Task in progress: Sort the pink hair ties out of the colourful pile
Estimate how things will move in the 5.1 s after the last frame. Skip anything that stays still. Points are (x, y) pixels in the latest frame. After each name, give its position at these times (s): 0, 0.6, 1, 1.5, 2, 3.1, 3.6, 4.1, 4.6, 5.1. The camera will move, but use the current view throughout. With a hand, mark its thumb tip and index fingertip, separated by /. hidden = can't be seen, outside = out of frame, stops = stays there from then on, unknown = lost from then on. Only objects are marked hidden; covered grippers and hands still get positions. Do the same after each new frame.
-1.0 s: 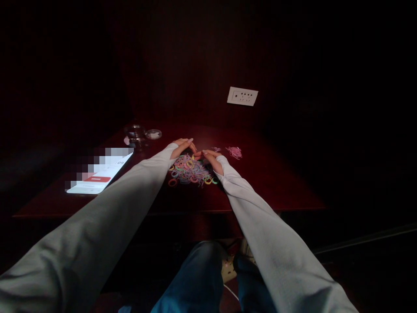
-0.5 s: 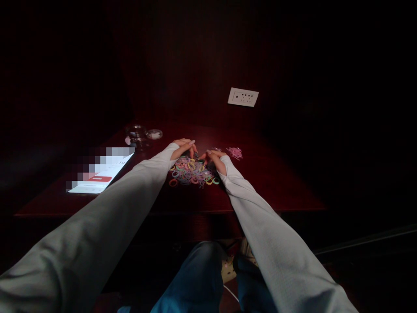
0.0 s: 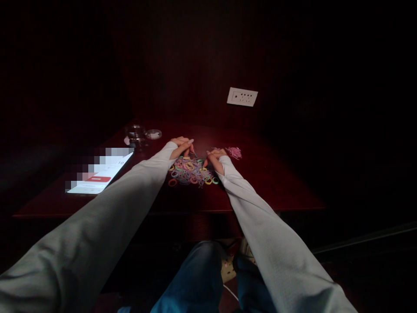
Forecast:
left hand: (194, 139)/(187, 157) (197, 149)/(194, 162) (196, 145)/(191, 159) (194, 142)/(188, 157) (193, 147)/(191, 153) (195, 153)/(196, 152) (198, 153)/(197, 155) (198, 149)/(195, 156) (191, 140)/(189, 146) (186, 139)/(188, 144)
right hand: (204, 150)/(201, 166) (206, 151)/(202, 165) (196, 155)/(194, 166) (196, 156)/(194, 165) (202, 155)/(198, 162) (206, 151)/(204, 161) (200, 154)/(201, 158) (203, 154)/(202, 159) (237, 142)/(235, 146) (249, 147)/(246, 149)

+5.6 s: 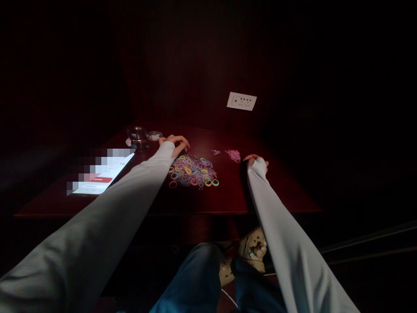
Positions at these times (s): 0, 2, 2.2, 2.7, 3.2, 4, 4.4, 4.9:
pile of colourful hair ties: (193, 171) (188, 169) (188, 169) (189, 170) (189, 170) (185, 168) (189, 170) (183, 169)
left hand: (187, 142)/(188, 147) (170, 128)/(173, 132) (170, 129)/(173, 132) (173, 128)/(174, 132) (175, 127)/(177, 131) (179, 130)/(179, 135) stops
right hand: (250, 161)/(242, 160) (191, 180)/(190, 160) (196, 169)/(194, 164) (197, 159)/(197, 158) (199, 155)/(196, 152) (189, 168)/(185, 164) (197, 154)/(196, 153) (186, 164)/(183, 159)

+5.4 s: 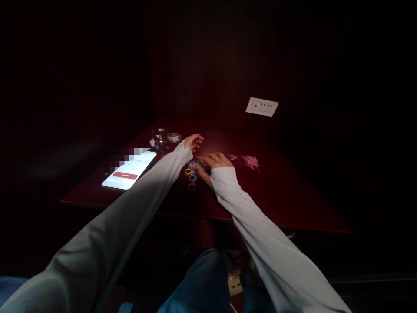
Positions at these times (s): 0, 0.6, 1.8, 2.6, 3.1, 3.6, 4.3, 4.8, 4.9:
pile of colourful hair ties: (200, 171) (200, 172) (203, 174) (211, 174) stops
left hand: (200, 135)/(201, 139) (200, 134)/(201, 139) (199, 134)/(201, 139) (208, 140)/(210, 144) (216, 152)/(218, 156) (215, 142)/(216, 152) (216, 149)/(218, 156) (209, 138)/(210, 149) (210, 141)/(210, 151)
right hand: (196, 167)/(195, 159) (203, 164)/(198, 164) (211, 160)/(209, 160) (236, 153)/(232, 166) (231, 165)/(231, 182) (235, 161)/(236, 178) unknown

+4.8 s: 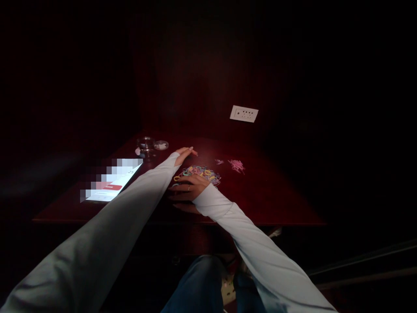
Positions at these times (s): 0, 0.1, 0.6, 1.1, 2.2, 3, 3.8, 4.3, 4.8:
left hand: (193, 145)/(195, 155) (195, 148)/(196, 157) (198, 162)/(200, 164) (202, 180)/(207, 170) (200, 169)/(203, 169) (200, 171)/(199, 171) (197, 160)/(196, 162) (201, 168)/(200, 165) (201, 178)/(203, 175)
right hand: (175, 202)/(169, 199) (178, 197)/(173, 196) (202, 168)/(197, 173) (216, 163)/(211, 169) (212, 170)/(211, 174) (209, 172)/(209, 173) (210, 171)/(210, 174) (213, 167)/(214, 166) unknown

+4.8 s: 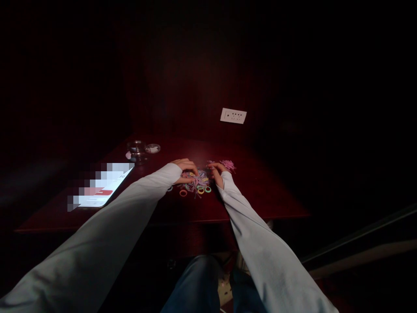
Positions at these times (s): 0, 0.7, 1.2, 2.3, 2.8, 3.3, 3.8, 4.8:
left hand: (194, 179)/(196, 176) (194, 173)/(197, 171) (199, 174)/(202, 175) (196, 170)/(197, 170) (197, 175)/(196, 176) (194, 173)/(195, 170) (199, 183)/(201, 184) (199, 177)/(200, 179)

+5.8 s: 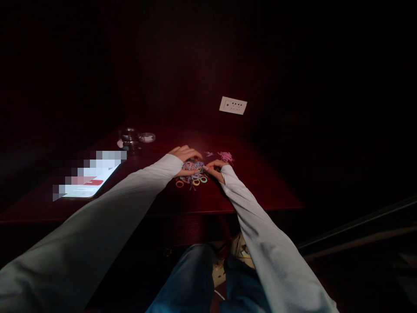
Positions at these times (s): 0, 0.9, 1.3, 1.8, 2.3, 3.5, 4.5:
left hand: (197, 170)/(200, 161) (194, 164)/(196, 162) (193, 165)/(196, 162) (192, 167)/(196, 165) (193, 169)/(197, 166) (197, 159)/(197, 160) (198, 165)/(198, 165)
right hand: (201, 166)/(204, 169) (206, 162)/(213, 177) (203, 177)/(211, 178) (207, 167)/(214, 173) (203, 175)/(208, 175) (200, 165)/(204, 170) (203, 159)/(204, 167)

